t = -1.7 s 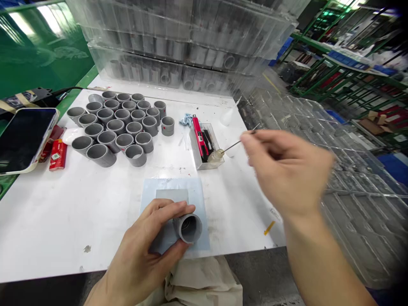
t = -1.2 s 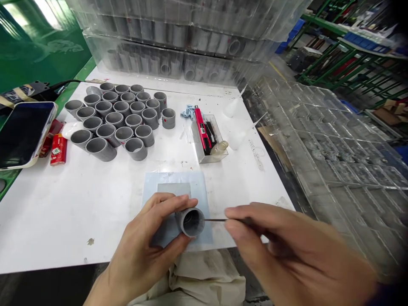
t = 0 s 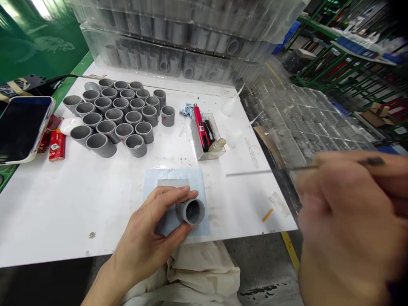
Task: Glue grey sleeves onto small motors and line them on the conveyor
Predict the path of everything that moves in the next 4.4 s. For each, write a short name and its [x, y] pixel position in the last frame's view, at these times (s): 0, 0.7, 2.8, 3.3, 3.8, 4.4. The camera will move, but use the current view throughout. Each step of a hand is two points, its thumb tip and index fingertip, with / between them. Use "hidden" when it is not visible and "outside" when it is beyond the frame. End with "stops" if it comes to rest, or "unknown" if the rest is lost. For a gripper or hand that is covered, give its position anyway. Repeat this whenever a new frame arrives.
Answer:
grey sleeve with motor fitted: [191, 211] [160, 213] hidden hidden hidden hidden
thin metal applicator rod: [220, 170] [231, 137] stops
grey plastic sleeve: [136, 145] [136, 145] [136, 145] [136, 145] [136, 145] [152, 174]
left hand: [185, 218]/[194, 190] [155, 222]/[157, 187] unknown

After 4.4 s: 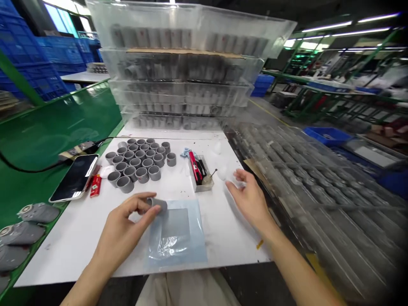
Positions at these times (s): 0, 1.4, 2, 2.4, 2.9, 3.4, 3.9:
grey plastic sleeve: [157, 205] [164, 234] [166, 236] stops
white glue squeeze bottle: [224, 174] [221, 225] [215, 226] [216, 226] [229, 235] [220, 234] [219, 233]
left hand: [157, 205]/[149, 214] [165, 216]/[168, 221] [167, 217]/[170, 225] [167, 218]/[171, 225] [169, 221]/[169, 223] stops
right hand: [226, 182]/[234, 172] [216, 226]/[204, 220] [209, 224]/[200, 220] [208, 226]/[199, 219] [228, 235]/[211, 224] [217, 231]/[203, 221] [214, 233]/[202, 222]

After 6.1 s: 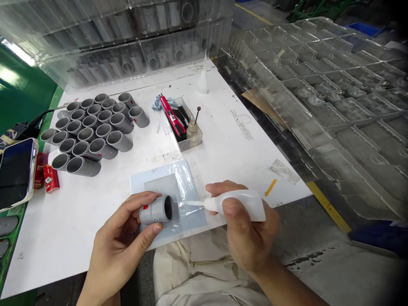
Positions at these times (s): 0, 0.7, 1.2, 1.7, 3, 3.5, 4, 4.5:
white glue squeeze bottle: [237, 204] [228, 200] [230, 200] [233, 203] [231, 194] [239, 194] [233, 196] [229, 192]
left hand: [158, 219]/[155, 199] [161, 216]/[157, 198] [160, 218]/[158, 197] [159, 220]/[158, 198] [163, 222]/[162, 208] [162, 224]/[157, 209] [160, 223]/[158, 235] [161, 224]/[159, 236]
right hand: [222, 201]/[211, 191] [214, 197]/[202, 200] [216, 197]/[204, 197] [217, 199]/[203, 202] [217, 186]/[204, 193] [234, 184]/[213, 194] [226, 184]/[209, 197] [219, 183]/[203, 193]

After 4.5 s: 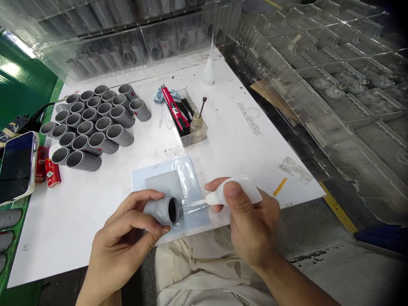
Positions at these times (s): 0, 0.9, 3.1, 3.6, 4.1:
white glue squeeze bottle: [235, 191] [235, 187] [218, 108] stops
small grey motor with metal tip: hidden hidden hidden [346, 83] [246, 172]
right hand: [226, 182]/[207, 192] [233, 177]/[211, 185] [318, 59]/[310, 62] [340, 83]/[348, 80] [259, 174]/[244, 167]

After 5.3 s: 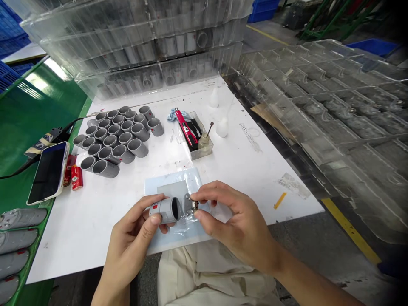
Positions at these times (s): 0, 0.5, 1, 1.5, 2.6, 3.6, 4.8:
thin metal applicator rod: [209, 130] [209, 130] [209, 130] [209, 130] [209, 130] [225, 144] [230, 130]
small grey motor with metal tip: [190, 204] [184, 209] [182, 210] [182, 211] [169, 209] [167, 207] [170, 209]
left hand: [160, 208]/[162, 196] [162, 211]/[164, 199] [163, 212]/[164, 198] [164, 212]/[165, 198] [177, 215]/[170, 194] [175, 212]/[171, 188] [177, 217]/[172, 194]
right hand: [196, 211]/[190, 201] [191, 214]/[184, 204] [190, 216]/[181, 205] [188, 218]/[181, 205] [189, 211]/[184, 198] [216, 139]/[217, 132] [227, 124]/[227, 126]

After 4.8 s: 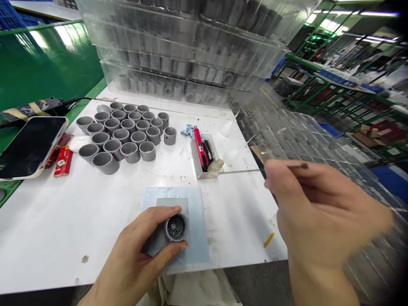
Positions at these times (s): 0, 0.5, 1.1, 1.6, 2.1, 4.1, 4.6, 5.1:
thin metal applicator rod: [263, 170] [227, 157] [208, 234] [202, 227] [224, 239] hidden hidden [227, 160]
grey plastic sleeve: [176, 228] [178, 244] [179, 241] [183, 242] [181, 242] hidden hidden hidden
left hand: [179, 239]/[181, 212] [181, 247]/[192, 225] [182, 250]/[191, 224] [183, 250]/[196, 224] [182, 250]/[194, 222] unknown
right hand: [267, 166]/[267, 168] [226, 152]/[228, 158] [206, 234]/[209, 242] [199, 225]/[201, 236] [225, 228]/[224, 232] unknown

